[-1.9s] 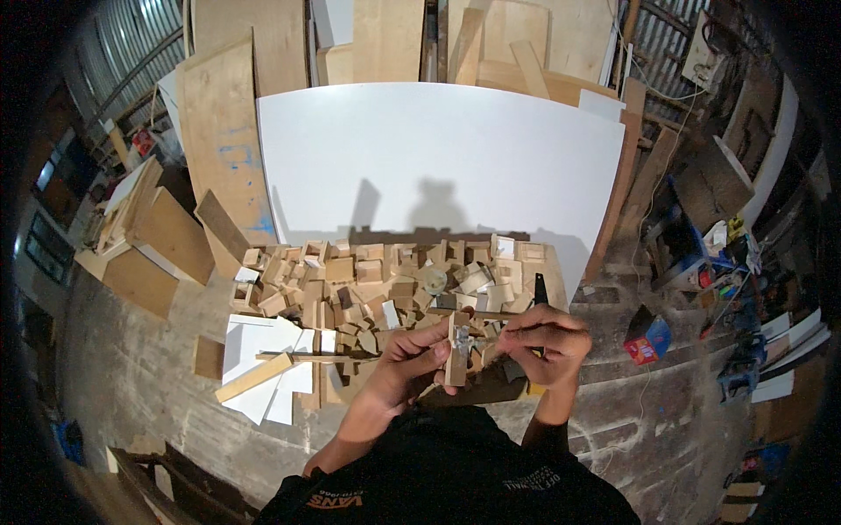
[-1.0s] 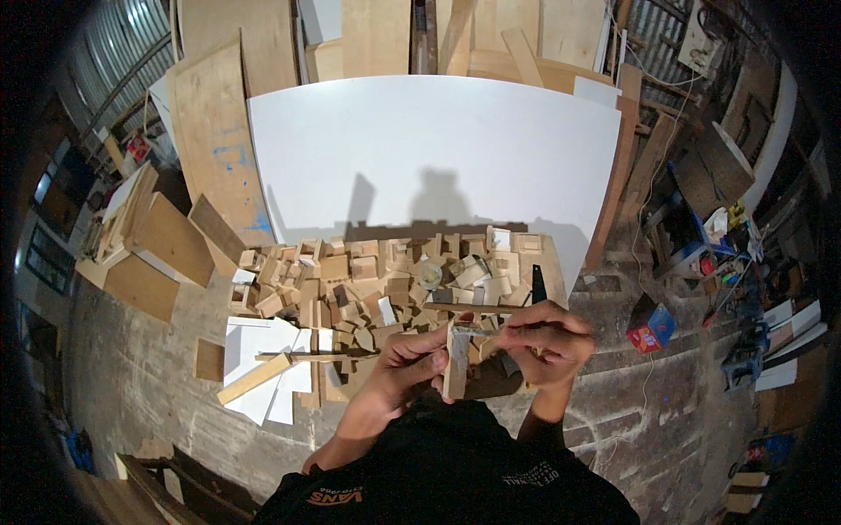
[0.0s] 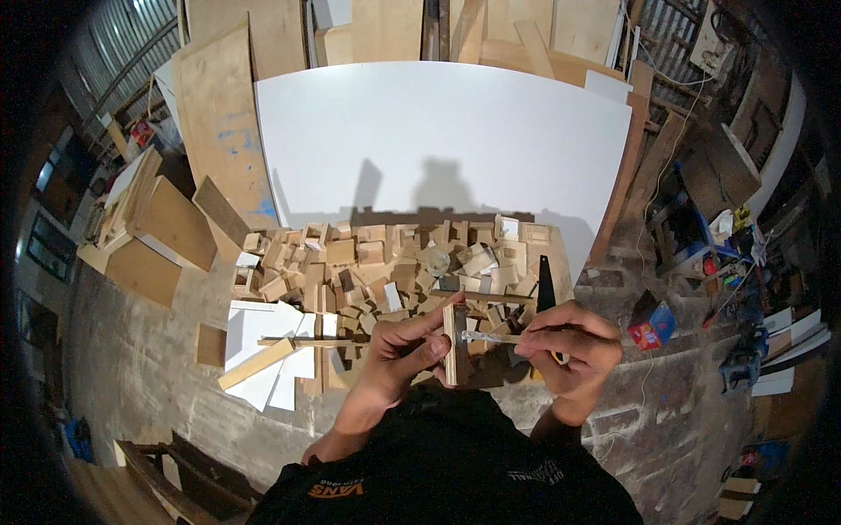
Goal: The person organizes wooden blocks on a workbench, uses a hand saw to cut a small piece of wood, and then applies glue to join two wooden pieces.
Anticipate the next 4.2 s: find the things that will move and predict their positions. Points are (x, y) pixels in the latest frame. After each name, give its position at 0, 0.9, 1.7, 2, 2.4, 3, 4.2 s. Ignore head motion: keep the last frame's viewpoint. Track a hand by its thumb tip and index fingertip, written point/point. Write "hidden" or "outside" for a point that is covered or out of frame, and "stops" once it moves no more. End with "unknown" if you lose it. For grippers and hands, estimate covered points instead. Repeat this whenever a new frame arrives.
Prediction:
small narrow wooden block: (455, 345) (443, 340) (441, 339) (444, 339) (449, 339) (448, 332) (386, 321)
thin glue applicator stick: (494, 339) (467, 348) (469, 359) (466, 345) (482, 317) (469, 332) (495, 261)
left hand: (447, 339)/(455, 298) (432, 331)/(448, 298) (432, 333)/(449, 297) (433, 331)/(449, 295) (441, 329)/(458, 297) (440, 325)/(457, 294) (377, 317)/(386, 301)
right hand: (519, 347)/(526, 338) (488, 357)/(495, 354) (488, 355)/(496, 345) (484, 352)/(490, 344) (496, 322)/(502, 315) (491, 330)/(495, 324) (503, 267)/(502, 261)

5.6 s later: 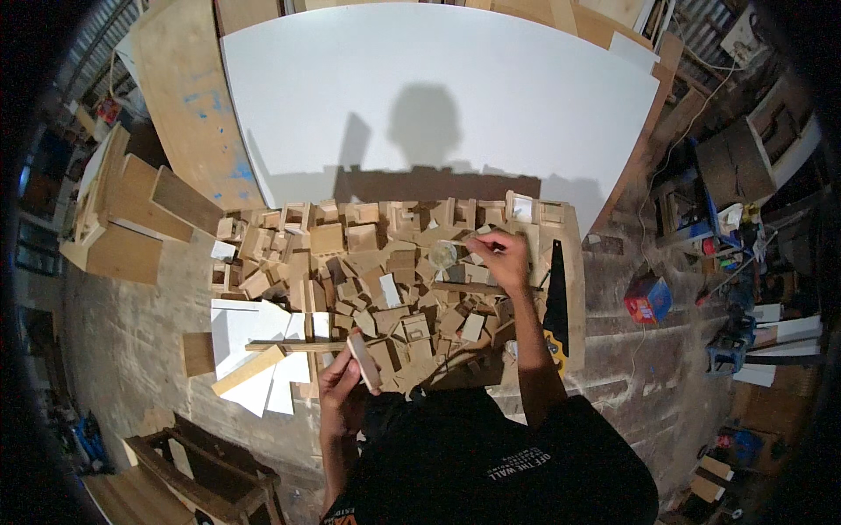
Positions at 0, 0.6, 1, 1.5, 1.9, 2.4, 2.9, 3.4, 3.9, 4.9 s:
small narrow wooden block: (364, 362) (454, 369) (467, 398) (467, 405) (468, 396) (468, 392) (487, 395) (488, 378) (499, 388) (476, 403)
thin glue applicator stick: (457, 243) (496, 375) (507, 423) (494, 409) (497, 400) (495, 410) (499, 385) (510, 392) (525, 352) (501, 404)
left hand: (357, 360)/(360, 331) (448, 366)/(451, 319) (462, 403)/(464, 351) (456, 406)/(472, 355) (456, 399)/(472, 350) (455, 396)/(471, 353) (474, 397)/(494, 360) (478, 378)/(491, 342) (488, 387)/(506, 353) (464, 403)/(485, 366)
right hand: (473, 246)/(475, 243) (525, 371)/(534, 362) (537, 415)/(545, 413) (527, 403)/(532, 403) (530, 393)/(531, 393) (529, 394)/(529, 390) (534, 371)/(532, 365) (536, 385)/(538, 380) (549, 345)/(549, 341) (526, 402)/(540, 395)

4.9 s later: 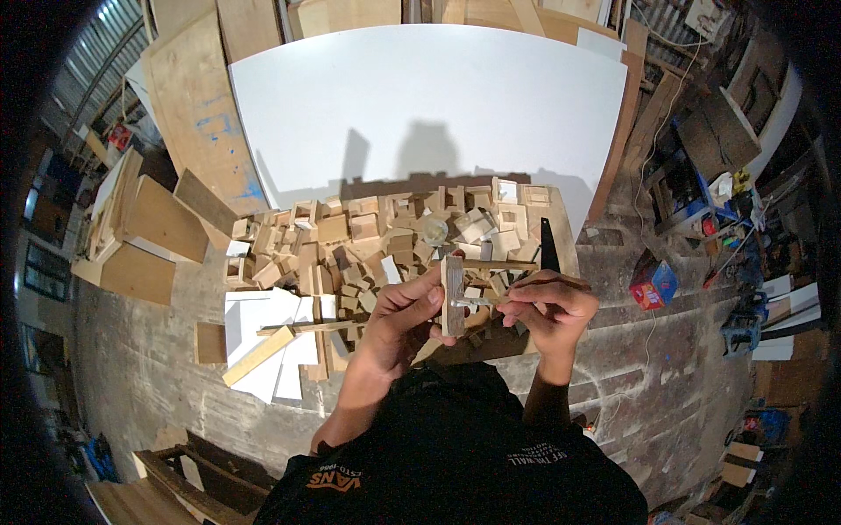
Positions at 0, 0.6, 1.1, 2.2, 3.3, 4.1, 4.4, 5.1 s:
small narrow wooden block: (452, 297) (429, 306) (443, 316) (439, 310) (448, 309) (454, 293) (451, 287) (465, 298)
thin glue applicator stick: (478, 303) (467, 321) (470, 319) (469, 347) (464, 304) (477, 329) (469, 328) (473, 272)
left hand: (439, 292)/(456, 263) (416, 296)/(434, 270) (430, 311)/(447, 278) (425, 304)/(442, 272) (437, 301)/(452, 277) (443, 289)/(456, 261) (440, 284)/(451, 256) (450, 293)/(467, 265)
right hand: (502, 301)/(513, 289) (488, 324)/(500, 313) (496, 319)/(502, 317) (489, 334)/(497, 332) (491, 310)/(498, 307) (498, 310)/(505, 304) (487, 320)/(493, 316) (501, 281)/(505, 275)

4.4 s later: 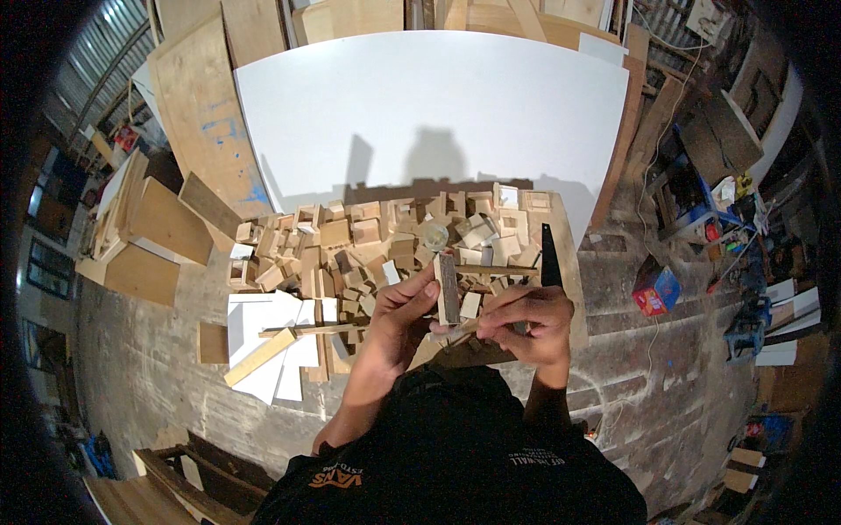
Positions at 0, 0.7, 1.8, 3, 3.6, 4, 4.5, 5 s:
small narrow wooden block: (447, 289) (459, 300) (448, 305) (408, 318) (376, 331) (408, 314) (411, 315) (423, 323)
thin glue applicator stick: (464, 329) (469, 275) (461, 307) (453, 234) (439, 232) hidden hidden hidden
left hand: (435, 286)/(447, 259) (444, 294)/(462, 268) (434, 302)/(449, 277) (399, 314)/(403, 298) (373, 329)/(370, 321) (403, 334)/(399, 320) (383, 339)/(373, 319) (401, 347)/(358, 337)
right hand: (482, 322)/(487, 318) (496, 284)/(500, 277) (482, 317)/(489, 312) (462, 237)/(465, 234) (438, 233)/(444, 223) (409, 324)/(399, 309) (421, 317)/(416, 304) (432, 326)/(431, 318)

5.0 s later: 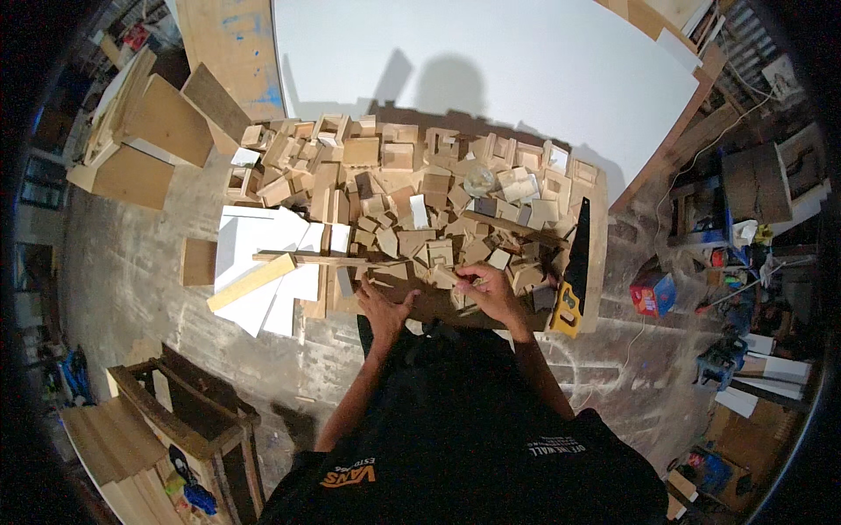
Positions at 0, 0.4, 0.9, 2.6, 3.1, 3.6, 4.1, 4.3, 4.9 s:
small narrow wooden block: (449, 276) (458, 269) (487, 251) (358, 274) (392, 282) (398, 276) (388, 266) (382, 264) (374, 255)
square plywood piece: (392, 287) (398, 295) (454, 283) (312, 269) (308, 285) (321, 284) (317, 273) (311, 269) (314, 259)
left hand: (412, 293)/(366, 273) (416, 315)/(380, 287) (440, 322)/(426, 251) (374, 330)/(280, 203) (377, 349)/(278, 200) (392, 359)/(300, 199) (391, 353)/(300, 188) (385, 351)/(293, 186) (384, 329)/(293, 175)
right hand: (460, 282)/(458, 272) (469, 279)/(468, 267) (499, 274)/(505, 248) (373, 329)/(391, 291) (393, 332)/(422, 284) (403, 328)/(431, 279) (396, 316)/(425, 266) (391, 313)/(415, 261) (380, 299)/(402, 252)

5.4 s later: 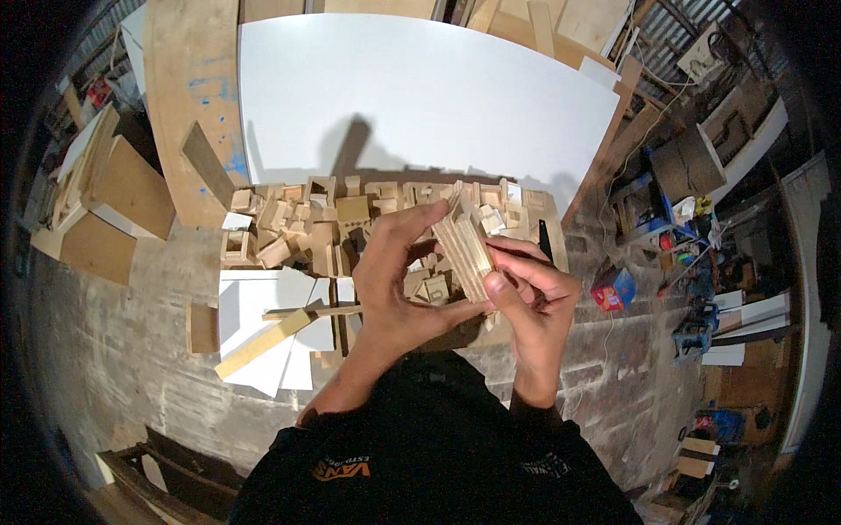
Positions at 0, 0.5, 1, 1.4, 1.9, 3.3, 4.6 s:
small narrow wooden block: (474, 252) (470, 265) (470, 274) (474, 275) (478, 276) (428, 262) (445, 242)
square plywood piece: (459, 249) (452, 266) (451, 275) (455, 276) (460, 277) (466, 266) (475, 261)
left hand: (496, 291)/(447, 202) (486, 320)/(450, 211) (485, 327)/(452, 218) (487, 329)/(456, 219) (489, 331)/(460, 220) (428, 336)/(421, 202) (460, 295)/(443, 240)
right hand: (488, 278)/(492, 247) (482, 326)/(484, 245) (475, 330)/(469, 262) (478, 334)/(472, 260) (479, 330)/(479, 236) (480, 327)/(509, 213) (562, 289)/(563, 221)

